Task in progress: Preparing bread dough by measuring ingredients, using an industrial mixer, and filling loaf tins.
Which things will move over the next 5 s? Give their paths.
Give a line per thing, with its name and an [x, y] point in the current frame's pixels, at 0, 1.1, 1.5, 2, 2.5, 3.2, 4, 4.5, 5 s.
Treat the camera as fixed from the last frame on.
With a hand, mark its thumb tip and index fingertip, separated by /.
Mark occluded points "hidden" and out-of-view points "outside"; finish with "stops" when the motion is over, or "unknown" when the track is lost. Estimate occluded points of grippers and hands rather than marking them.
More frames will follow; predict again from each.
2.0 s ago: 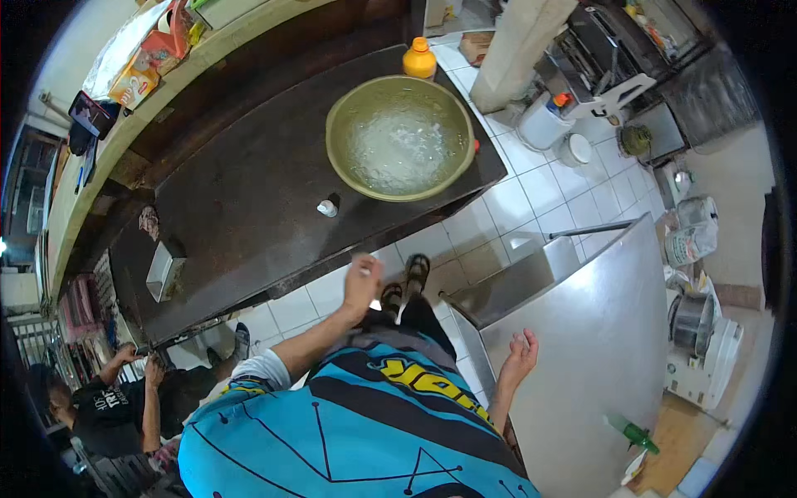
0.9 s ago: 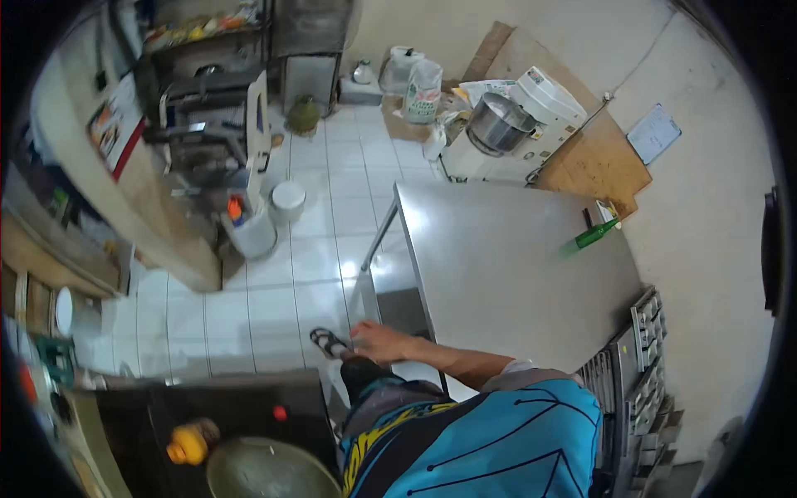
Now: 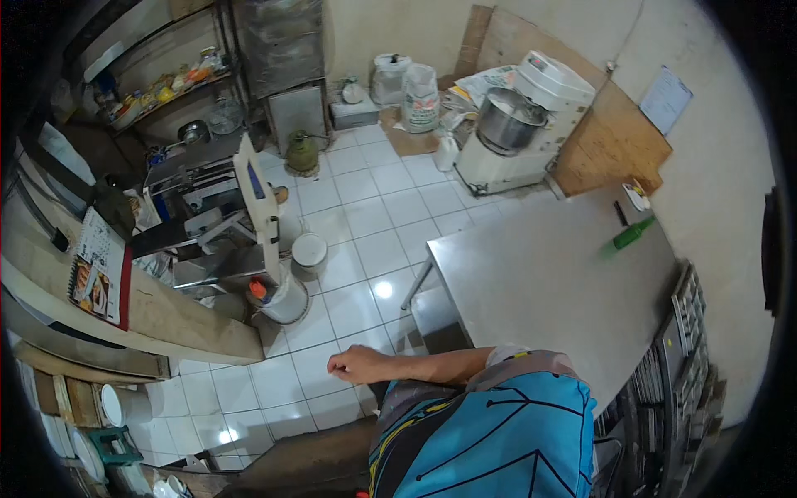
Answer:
small red bottle cap: [362, 494] [362, 494] [362, 494] outside hidden hidden hidden hidden outside
left hand: [251, 388]/[248, 382] outside [386, 479]/[395, 484] [327, 493]/outside outside outside outside outside outside
right hand: [342, 378]/[332, 371] outside outside outside outside outside outside outside outside

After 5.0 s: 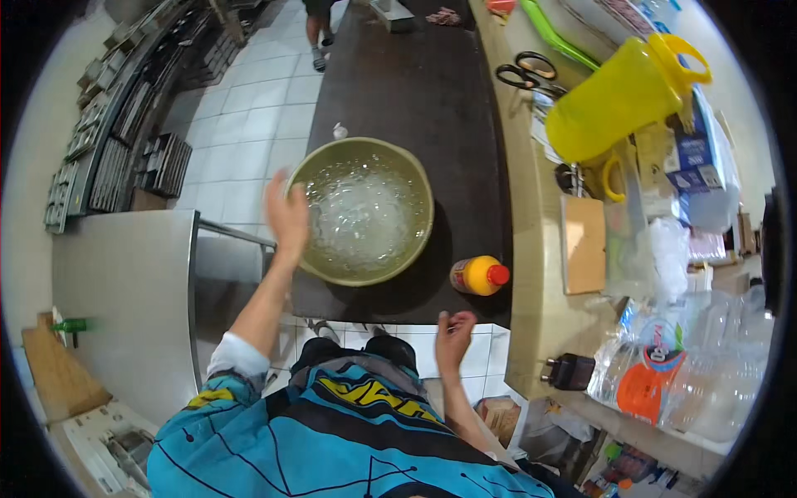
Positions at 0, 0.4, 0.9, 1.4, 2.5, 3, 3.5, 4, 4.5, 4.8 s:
olive green plastic basin: [361, 212] [361, 213] [324, 240] [205, 395] outside [156, 490] [144, 478] stops
left hand: [314, 199]/[300, 180] [302, 238]/[304, 249] [269, 256]/[279, 261] [176, 405]/[190, 399] outside outside [156, 492]/[157, 486] [154, 483]/[155, 478] stops
right hand: [436, 312]/[450, 307] [408, 153]/[421, 156] [379, 159]/[379, 162] [191, 301]/[200, 304] [144, 461]/[147, 457] [131, 455]/[133, 453] [123, 447]/[127, 445] stops

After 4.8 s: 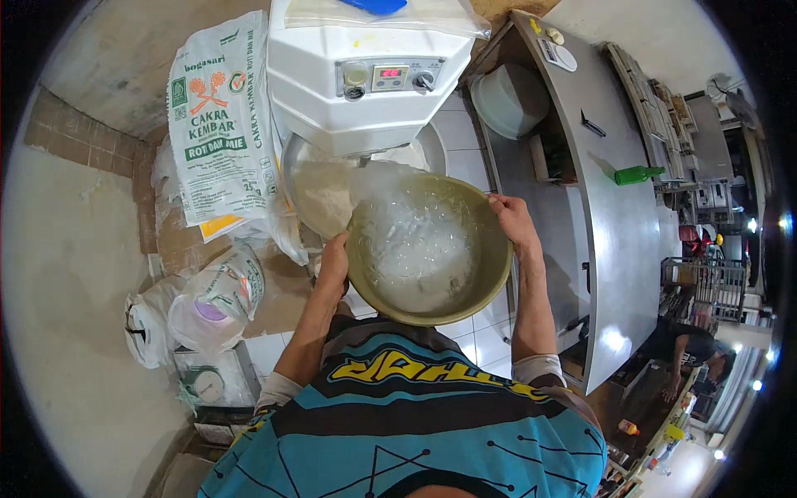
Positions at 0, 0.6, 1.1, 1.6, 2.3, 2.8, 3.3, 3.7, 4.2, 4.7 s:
olive green plastic basin: [428, 249] [424, 244] [413, 241] [393, 239] [405, 241] [407, 242] [399, 241] [411, 241] [417, 241] [418, 239]
left hand: [345, 232]/[360, 233] [343, 228]/[352, 231] [327, 217]/[339, 220] [316, 215]/[330, 221] [320, 215]/[332, 221] [319, 219]/[327, 219] [320, 220]/[332, 222] [324, 225]/[336, 224] [330, 228]/[346, 231] [333, 230]/[344, 233]
right hand: [492, 199]/[485, 200] [486, 201]/[478, 201] [477, 203]/[469, 199] [465, 205]/[460, 200] [478, 205]/[470, 201] [479, 206]/[470, 200] [476, 205]/[468, 199] [480, 192]/[471, 192] stops

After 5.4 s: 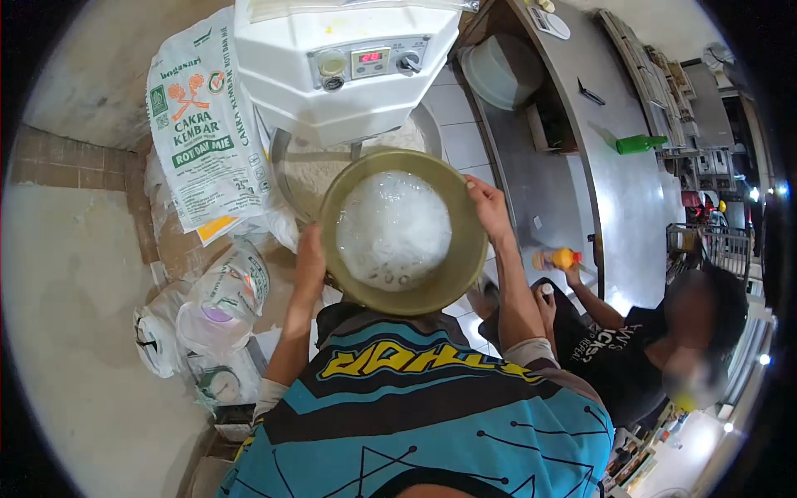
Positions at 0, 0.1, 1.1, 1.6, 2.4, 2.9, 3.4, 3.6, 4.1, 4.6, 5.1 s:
olive green plastic basin: [403, 233] [407, 229] [405, 233] [414, 217] [406, 214] [412, 226] [413, 223] [413, 221] [412, 213] [444, 179] [444, 175]
left hand: [322, 230]/[330, 227] [317, 227]/[327, 226] [316, 211]/[331, 215] [324, 215]/[340, 217] [323, 214]/[338, 212] [315, 213]/[330, 212] [328, 229]/[343, 232] [331, 234]/[345, 234] [331, 228]/[344, 225] [365, 192]/[375, 195] [370, 195]/[380, 196]
right hand: [468, 183]/[460, 177] [470, 182]/[461, 177] [476, 188]/[469, 184] [471, 160]/[464, 161] [474, 163]/[466, 160] [476, 179]/[468, 175] [474, 162]/[467, 159] [465, 150]/[455, 152] [463, 142]/[455, 148] [494, 104]/[483, 108] [484, 89]/[480, 98]

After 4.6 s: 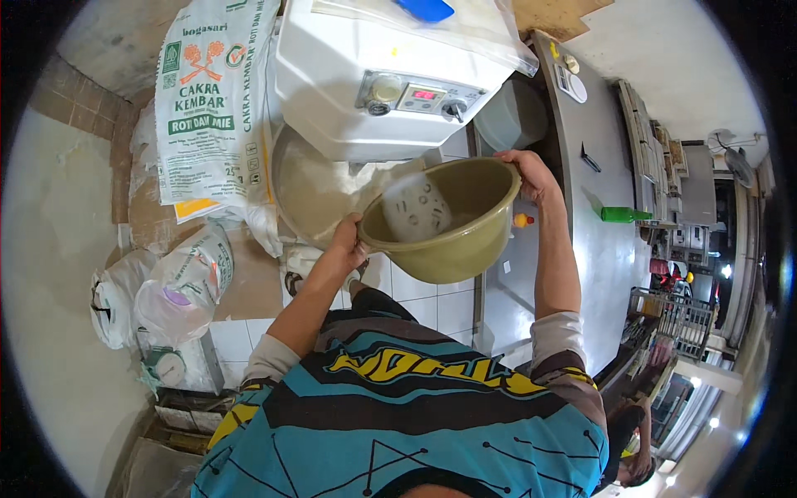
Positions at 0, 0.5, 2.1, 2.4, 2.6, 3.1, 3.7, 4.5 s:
olive green plastic basin: [441, 219] [441, 216] [428, 231] [426, 226] [423, 221] [431, 221] [436, 225] [437, 217]
left hand: [360, 213]/[369, 219] [364, 218]/[374, 221] [360, 248]/[368, 249] [357, 246]/[364, 246] [360, 245]/[366, 248] [368, 246]/[370, 248] [373, 247]/[377, 248] [375, 244]/[378, 246]
right hand: [506, 160]/[494, 159] [502, 143]/[495, 150] [490, 325]/[487, 330] [451, 343]/[446, 339] [465, 317]/[459, 313] [464, 320]/[463, 317] [464, 315]/[463, 312] [468, 313]/[467, 310]

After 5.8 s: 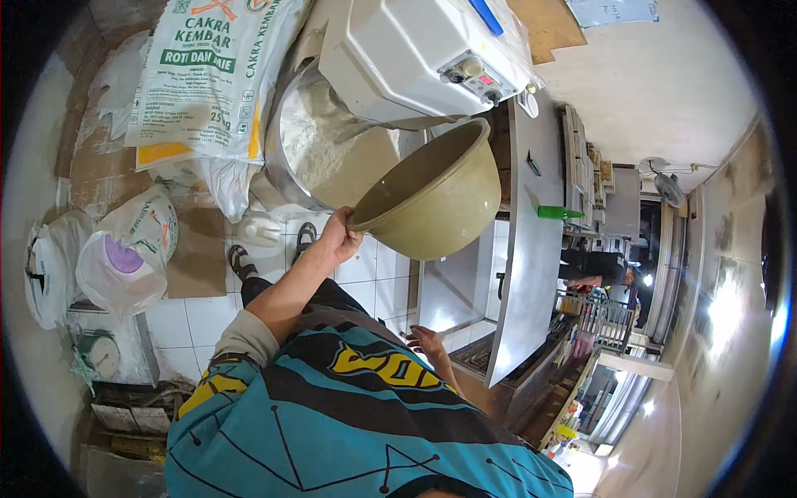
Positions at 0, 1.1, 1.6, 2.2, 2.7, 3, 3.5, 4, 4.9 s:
olive green plastic basin: [432, 193] [521, 308] [438, 316] [433, 298] [433, 298] [433, 298] [433, 298] hidden hidden
left hand: [354, 208]/[359, 213] [415, 245]/[408, 244] [365, 272]/[356, 269] [311, 277]/[297, 273] [334, 278]/[325, 278] [350, 269]/[342, 268] [369, 260]/[363, 262] [367, 262]/[364, 267] [412, 244]/[408, 241]
right hand: [414, 329]/[409, 327] [445, 312]/[428, 308] [355, 331]/[346, 335] [371, 292]/[369, 290] [327, 337]/[325, 339] [355, 373]/[354, 374] [430, 362]/[424, 357] [393, 369]/[387, 370] [386, 371]/[382, 367]

